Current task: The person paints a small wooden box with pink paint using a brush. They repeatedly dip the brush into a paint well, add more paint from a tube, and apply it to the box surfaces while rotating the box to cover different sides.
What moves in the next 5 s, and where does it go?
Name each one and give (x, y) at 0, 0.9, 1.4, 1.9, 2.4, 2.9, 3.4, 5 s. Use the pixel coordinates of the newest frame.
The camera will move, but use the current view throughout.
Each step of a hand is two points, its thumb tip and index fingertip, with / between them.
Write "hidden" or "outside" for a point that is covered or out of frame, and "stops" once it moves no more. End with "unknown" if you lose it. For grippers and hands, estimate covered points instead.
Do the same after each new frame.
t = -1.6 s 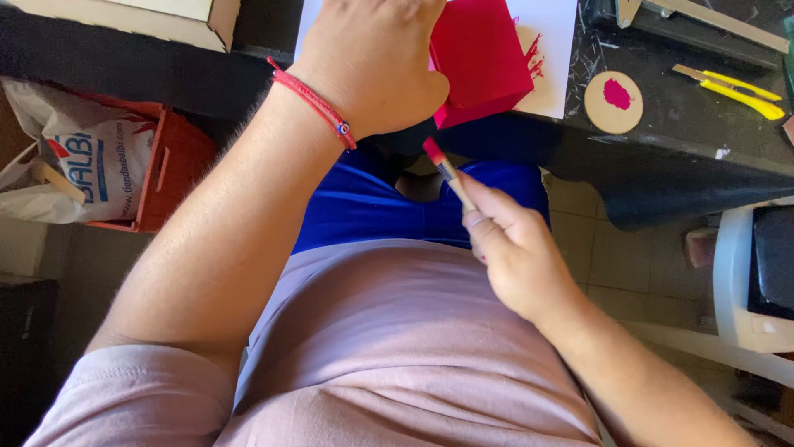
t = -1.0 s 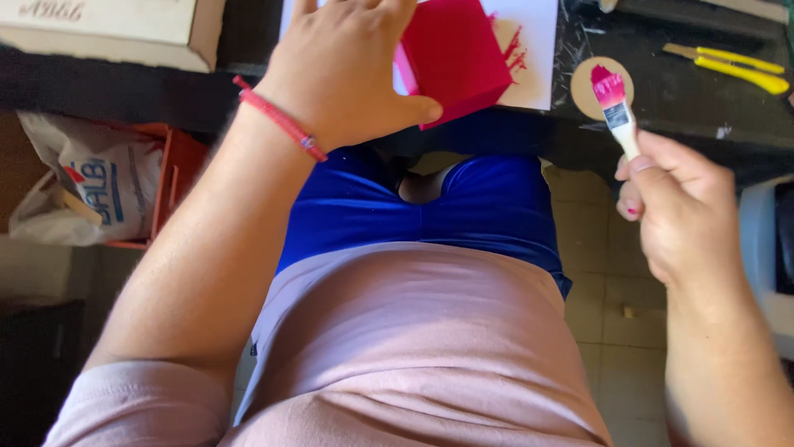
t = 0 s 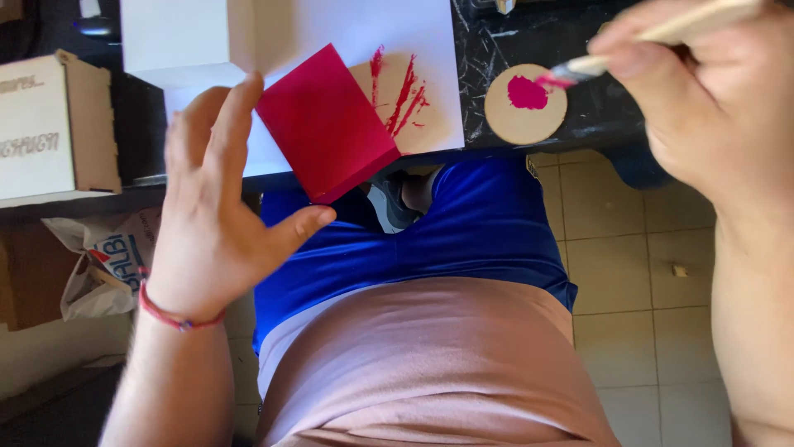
flat paintbrush with wooden handle: (651, 40) (562, 25) (568, 35) (542, 30) (561, 32) (553, 36) (549, 32) hidden
left hand: (330, 211)/(253, 86) (517, 222)/(539, 135) (519, 220)/(539, 135) (521, 221)/(540, 136) (516, 228)/(537, 140) (517, 223)/(540, 142) (516, 230)/(537, 150) (491, 228)/(512, 199)
right hand: (618, 41)/(601, 45) (538, 32)/(547, 61) (544, 48)/(549, 64) (525, 41)/(532, 56) (543, 50)/(549, 62) (536, 59)/(541, 71) (533, 49)/(535, 68) unknown

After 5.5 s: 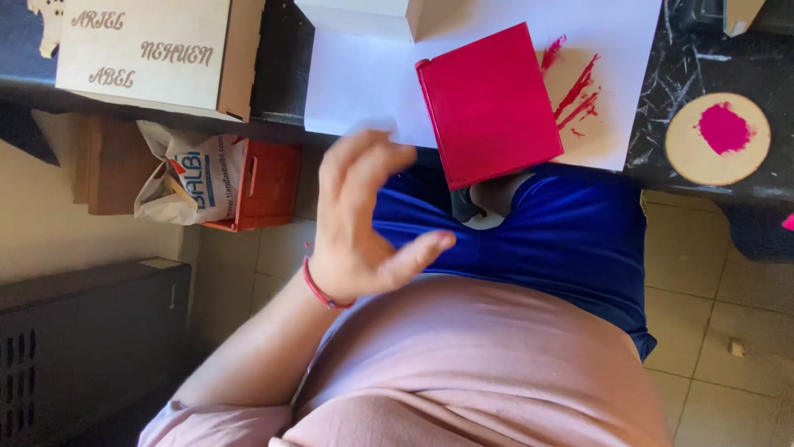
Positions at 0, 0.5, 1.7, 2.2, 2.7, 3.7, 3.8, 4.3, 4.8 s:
pink painted wooden box: (490, 107) (505, 108) (492, 113) (503, 88) (496, 98) (494, 103) stops
flat paintbrush with wooden handle: hidden (745, 265) (606, 297) (709, 200) (623, 190) (604, 189) (599, 217) (592, 209) (588, 216)
left hand: (449, 242)/(410, 154) (487, 205)/(441, 32) (441, 167)/(462, 12) (440, 154)/outside (432, 146)/outside (431, 150)/(458, 4) (436, 151)/(464, 7) (436, 152)/(467, 10) (429, 151)/(470, 11)

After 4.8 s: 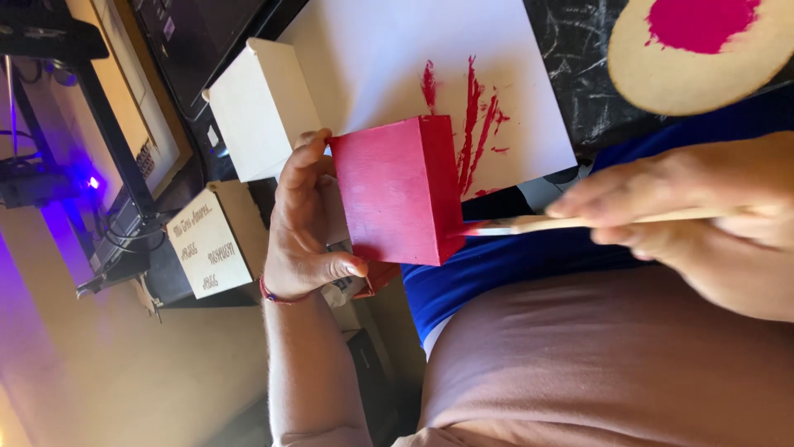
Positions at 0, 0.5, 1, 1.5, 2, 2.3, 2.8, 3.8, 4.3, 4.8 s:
pink painted wooden box: (397, 190) (396, 189) (395, 192) (396, 190) (397, 191) (397, 192) (397, 190) (397, 200) (379, 185) (379, 185)
flat paintbrush with wooden handle: (577, 221) (601, 229) (537, 262) (551, 256) (570, 220) (586, 243) (573, 231) outside outside outside
left hand: (351, 278)/(319, 143) (351, 275)/(317, 147) (353, 276)/(320, 149) (351, 273)/(319, 148) (353, 276)/(319, 147) (357, 278)/(322, 148) (356, 279)/(320, 149) (349, 277)/(318, 153) (339, 300)/(305, 193) (775, 332)/(739, 123)
right hand: (611, 231)/(582, 214) (630, 241)/(605, 214) (527, 266)/(505, 252) (552, 257)/(525, 233) (583, 209)/(545, 205) (614, 235)/(575, 223) (586, 242)/(550, 229) outside outside outside

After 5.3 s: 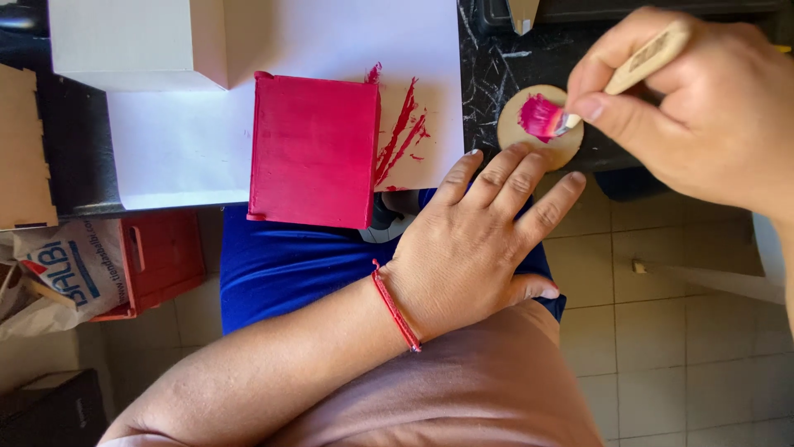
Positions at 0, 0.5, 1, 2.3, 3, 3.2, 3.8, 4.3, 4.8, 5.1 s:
flat paintbrush with wooden handle: (614, 84) (653, 64) (706, 55) outside outside (722, 249) (697, 288) outside outside outside
pink paint bottle with black flip cap: hidden hidden hidden outside (724, 297) (660, 319) (620, 374) (669, 350) (643, 282) (695, 146)
left hand: (560, 298)/(583, 175) (556, 297)/(583, 181) (553, 299)/(582, 188) (583, 418)/(598, 376) (704, 356)/(755, 251) (634, 381)/(672, 288) (573, 425)/(607, 360) (535, 316)/(629, 292) (561, 340)/(603, 255) (525, 327)/(556, 288)
right hand: (580, 87)/(584, 96) (602, 73)/(609, 91) (640, 61)/(653, 82) outside (642, 282)/(741, 243) (594, 310)/(658, 260) (570, 349)/(649, 289) (608, 350)/(709, 273) (599, 266)/(693, 229) (643, 179)/(689, 110)

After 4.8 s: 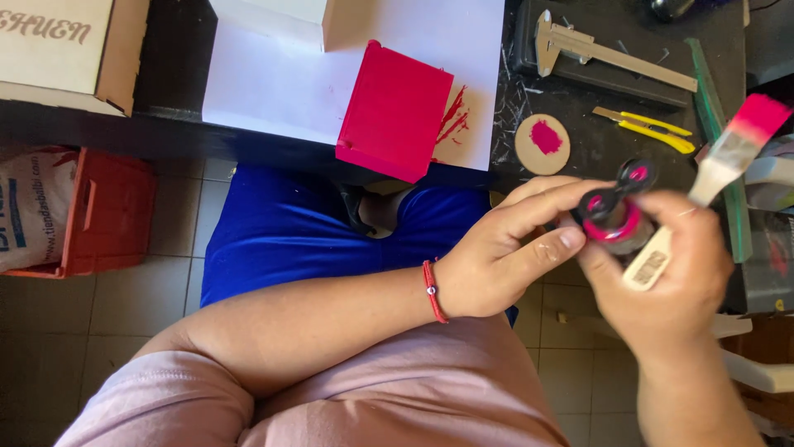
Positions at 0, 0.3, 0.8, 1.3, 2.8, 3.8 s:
flat paintbrush with wooden handle: (700, 194) (701, 124) (591, 98) (606, 100) (606, 97) (674, 74)
pink paint bottle with black flip cap: (617, 223) (641, 161) (582, 138) (587, 135) (585, 134) (631, 120)
left hand: (576, 239)/(603, 191) (525, 270)/(545, 250) (397, 216)/(403, 208) (392, 217)/(397, 212) stops
right hand: (579, 232)/(642, 202) (607, 182)/(641, 137) (584, 160)/(595, 127) (628, 144)/(591, 121) (573, 156)/(586, 119) (604, 133)/(619, 94)

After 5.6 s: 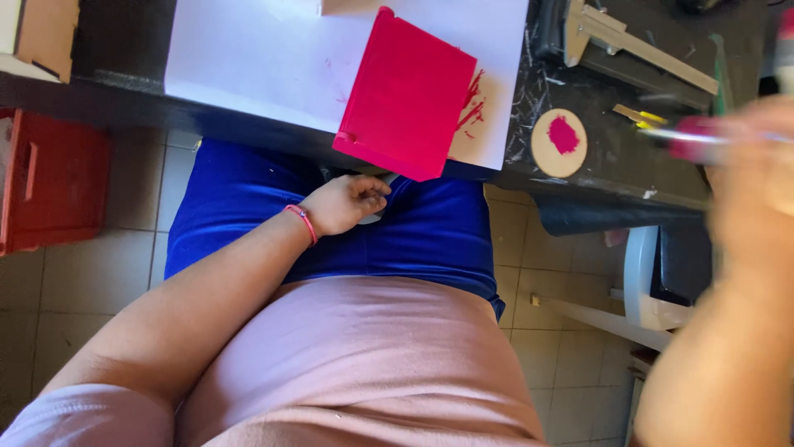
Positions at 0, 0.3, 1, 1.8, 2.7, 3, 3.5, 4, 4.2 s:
flat paintbrush with wooden handle: hidden (708, 106) (634, 122) (675, 103) (670, 102) (758, 94) (657, 105) (629, 103) (697, 88)
pink paint bottle with black flip cap: hidden (635, 134) (588, 152) (627, 132) (625, 129) (698, 125) (604, 143) (588, 141) (637, 121)

